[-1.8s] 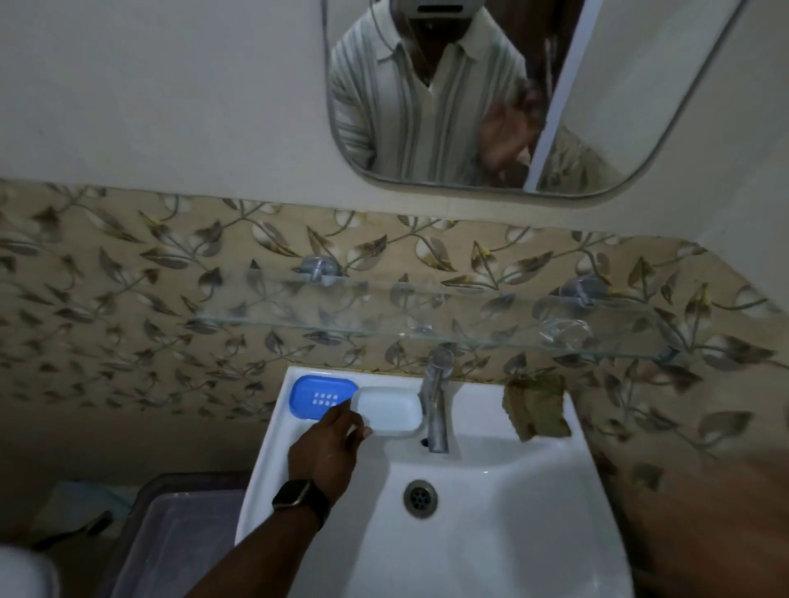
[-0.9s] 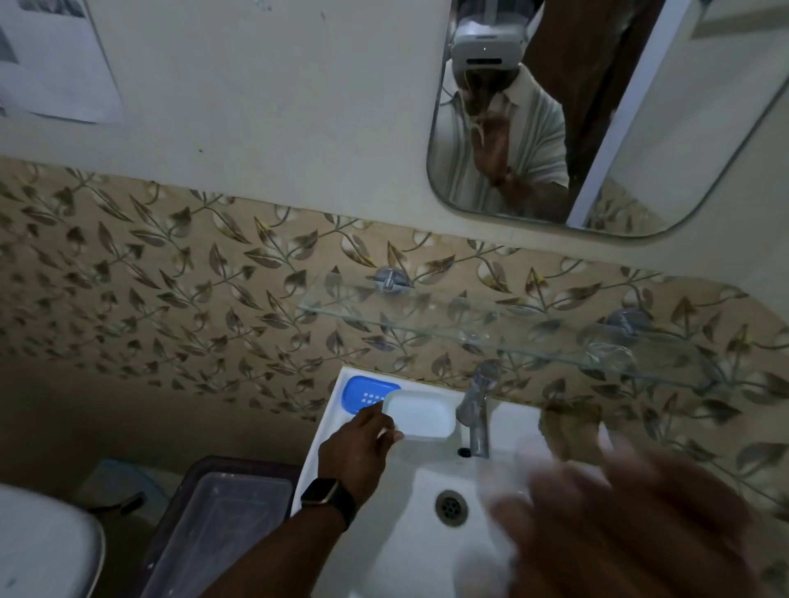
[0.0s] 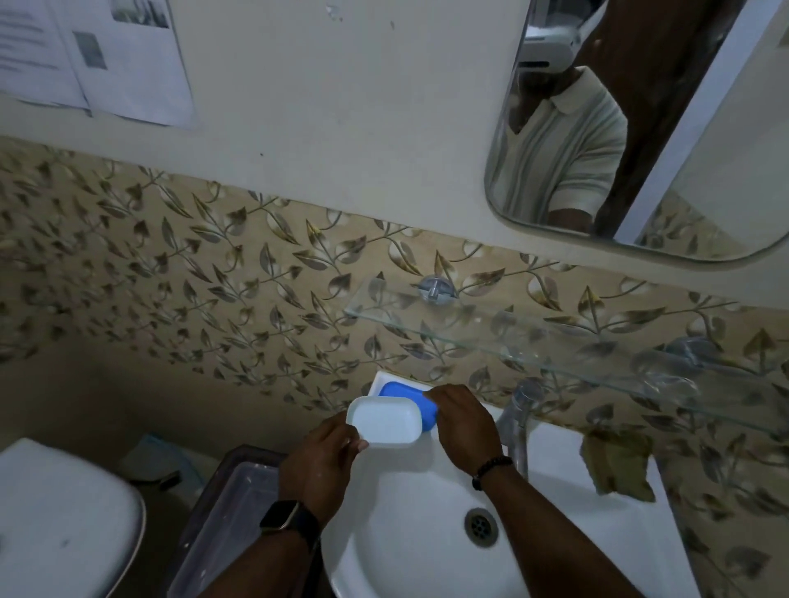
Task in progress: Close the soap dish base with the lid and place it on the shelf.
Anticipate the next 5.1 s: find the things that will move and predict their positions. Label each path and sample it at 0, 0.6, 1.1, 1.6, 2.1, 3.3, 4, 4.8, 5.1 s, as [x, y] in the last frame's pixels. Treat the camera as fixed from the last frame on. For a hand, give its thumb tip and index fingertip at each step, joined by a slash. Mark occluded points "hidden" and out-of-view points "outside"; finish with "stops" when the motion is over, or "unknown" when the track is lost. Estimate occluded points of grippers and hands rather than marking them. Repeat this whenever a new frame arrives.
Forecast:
white soap dish base: [385, 420] [339, 433] [385, 417] hidden hidden hidden [590, 402] [595, 375] [584, 336]
blue perforated soap dish lid: [412, 399] [411, 407] [450, 387] [467, 425] [470, 430] [489, 427] [585, 432] [587, 407] [577, 363]
left hand: [362, 439]/[356, 446] [310, 458]/[311, 455] [358, 438]/[356, 443] [430, 445]/[423, 451] [442, 451]/[430, 418] [442, 409]/[446, 387] [533, 408]/[551, 363] [533, 390]/[566, 346] [562, 366]/[562, 316]
right hand: [447, 412]/[431, 399] [434, 444]/[430, 430] [489, 389]/[479, 379] [504, 404]/[493, 413] [501, 407]/[492, 427] [515, 423]/[510, 398] [650, 447]/[650, 389] [624, 414]/[638, 368] [598, 364]/[616, 326]

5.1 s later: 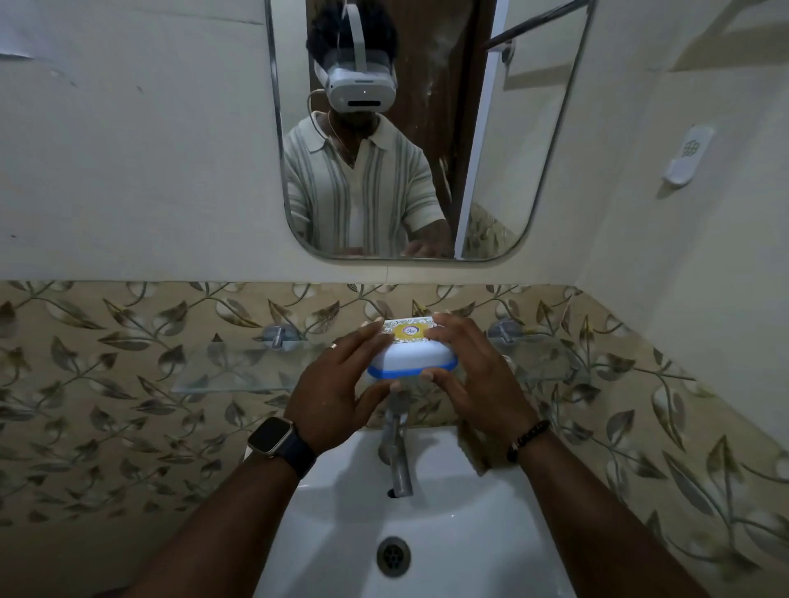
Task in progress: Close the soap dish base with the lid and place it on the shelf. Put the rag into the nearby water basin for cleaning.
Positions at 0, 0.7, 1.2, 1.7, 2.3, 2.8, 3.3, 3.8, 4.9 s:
olive green rag: [480, 451] [480, 451] hidden hidden [491, 444] [514, 459] [536, 461] [493, 444] [74, 573]
left hand: [394, 381]/[386, 335] [387, 367]/[382, 334] [502, 478]/[506, 425] [501, 492]/[495, 422] [466, 499]/[489, 485] [483, 479]/[496, 469] [523, 437]/[525, 446] [475, 432]/[478, 428] [15, 573]/[30, 566]
right hand: [424, 369]/[429, 332] [417, 364]/[427, 317] [494, 440]/[515, 393] [493, 463]/[507, 413] [520, 488]/[501, 484] [531, 464]/[529, 458] [547, 466]/[554, 441] [510, 426]/[500, 434] [98, 531]/[99, 536]

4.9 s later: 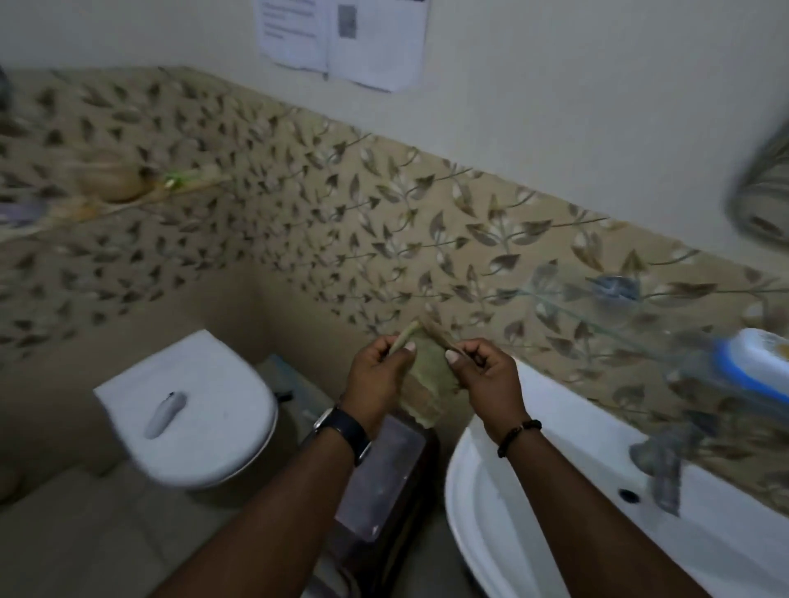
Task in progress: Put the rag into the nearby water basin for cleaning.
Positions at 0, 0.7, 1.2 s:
olive green rag: [425, 371] [363, 437] [358, 421]
left hand: [412, 350]/[421, 351] [343, 441]/[347, 437] [350, 454]/[357, 436]
right hand: [448, 356]/[448, 360] [383, 423]/[383, 431] [361, 436]/[360, 436]

